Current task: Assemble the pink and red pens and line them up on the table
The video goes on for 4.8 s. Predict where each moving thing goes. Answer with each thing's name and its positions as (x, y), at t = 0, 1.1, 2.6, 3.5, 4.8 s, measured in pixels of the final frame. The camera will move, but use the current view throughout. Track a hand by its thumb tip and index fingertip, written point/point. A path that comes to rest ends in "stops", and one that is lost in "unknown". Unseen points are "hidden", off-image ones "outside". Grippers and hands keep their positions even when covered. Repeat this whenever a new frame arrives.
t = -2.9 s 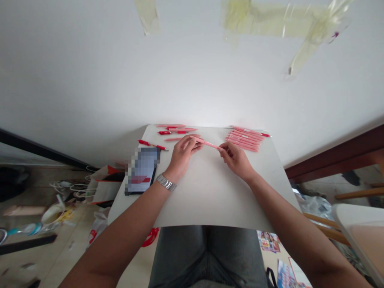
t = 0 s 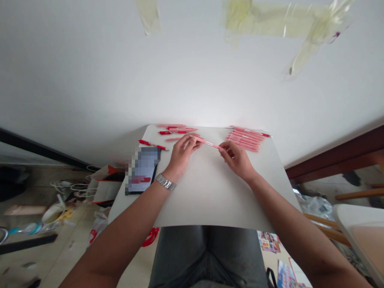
pink pen: (209, 144) (213, 143) (219, 145) (224, 154) (224, 159)
left hand: (196, 138)/(201, 140) (199, 141)/(199, 139) (210, 152)/(207, 149) (219, 159)/(217, 160) (222, 171)/(221, 169)
right hand: (220, 150)/(220, 150) (225, 145)/(225, 147) (235, 137)/(226, 141) (233, 137)/(230, 145) (231, 140)/(223, 148)

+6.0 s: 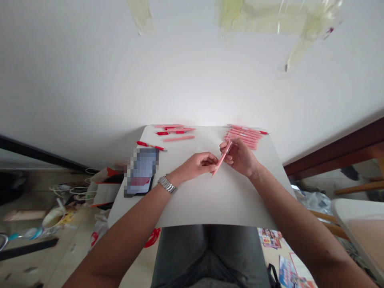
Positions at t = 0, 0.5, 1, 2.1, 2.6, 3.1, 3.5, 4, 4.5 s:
pink pen: (222, 158) (222, 157) (222, 154) (213, 148) (214, 151) (215, 149) (227, 141) (243, 133) (242, 130)
left hand: (219, 169)/(219, 166) (220, 167)/(219, 166) (219, 165)/(219, 164) (206, 147)/(204, 144) (204, 145)/(202, 143) (206, 148)/(204, 146) stops
right hand: (229, 139)/(222, 146) (231, 135)/(221, 145) (230, 135)/(219, 143) (216, 154)/(215, 155) (217, 154)/(215, 154) (219, 151)/(217, 151) (228, 142)/(226, 142) (246, 134)/(245, 133) (246, 136)/(246, 134)

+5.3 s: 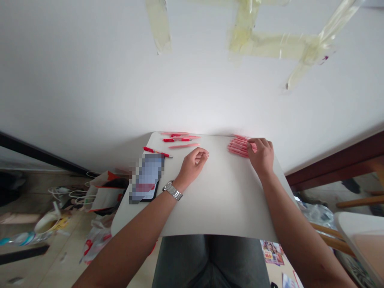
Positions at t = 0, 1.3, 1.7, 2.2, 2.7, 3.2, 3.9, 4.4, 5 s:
pink pen: (184, 146) (184, 146) (184, 146) (184, 146) (184, 146) (184, 146) (185, 147) (193, 146) (210, 154)
left hand: (209, 155)/(208, 156) (210, 156)/(208, 157) (211, 157)/(210, 158) (210, 158)/(210, 158) (193, 152)/(198, 145) (187, 148)/(193, 145) (187, 148)/(193, 147) (196, 145)/(203, 141) (211, 151)/(210, 147)
right hand: (250, 144)/(248, 143) (223, 161)/(229, 167) (222, 162)/(227, 168) (218, 165)/(223, 169) stops

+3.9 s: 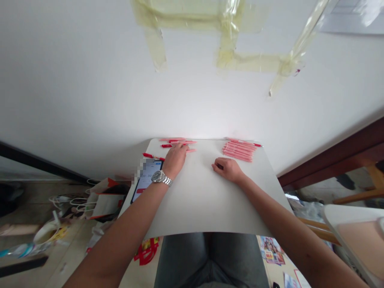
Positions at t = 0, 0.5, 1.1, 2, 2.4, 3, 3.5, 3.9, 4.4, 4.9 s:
pink pen: (182, 151) (189, 150) (205, 157) (205, 157) (207, 157) (209, 158) stops
left hand: (184, 152)/(189, 151) (193, 149)/(198, 145) (206, 154)/(205, 150) (206, 157)/(204, 156) (198, 152)/(203, 148) (203, 154)/(208, 153) (203, 155)/(208, 156) stops
right hand: (214, 166)/(219, 170) (214, 166)/(219, 170) (214, 166)/(219, 170) (211, 168)/(211, 167) (214, 167)/(214, 168) (214, 163)/(209, 167) stops

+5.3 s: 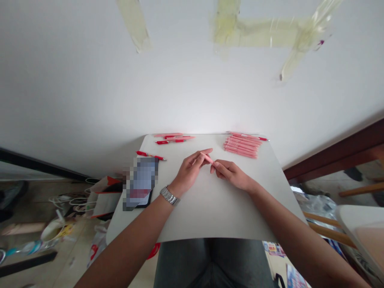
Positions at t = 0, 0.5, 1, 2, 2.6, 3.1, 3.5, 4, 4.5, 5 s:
left hand: (204, 155)/(212, 162) (204, 155)/(210, 158) (203, 153)/(209, 156) (201, 153)/(207, 151) (204, 155)/(208, 154) (204, 155)/(206, 154) (205, 155)/(206, 156) (206, 156)/(208, 154) stops
right hand: (216, 164)/(212, 174) (214, 164)/(213, 171) (213, 164)/(215, 169) (214, 162)/(215, 166) (215, 163)/(216, 164) (214, 164)/(218, 165) (213, 166)/(216, 162) (217, 161)/(212, 164) (216, 162)/(216, 162) (215, 164)/(217, 161)

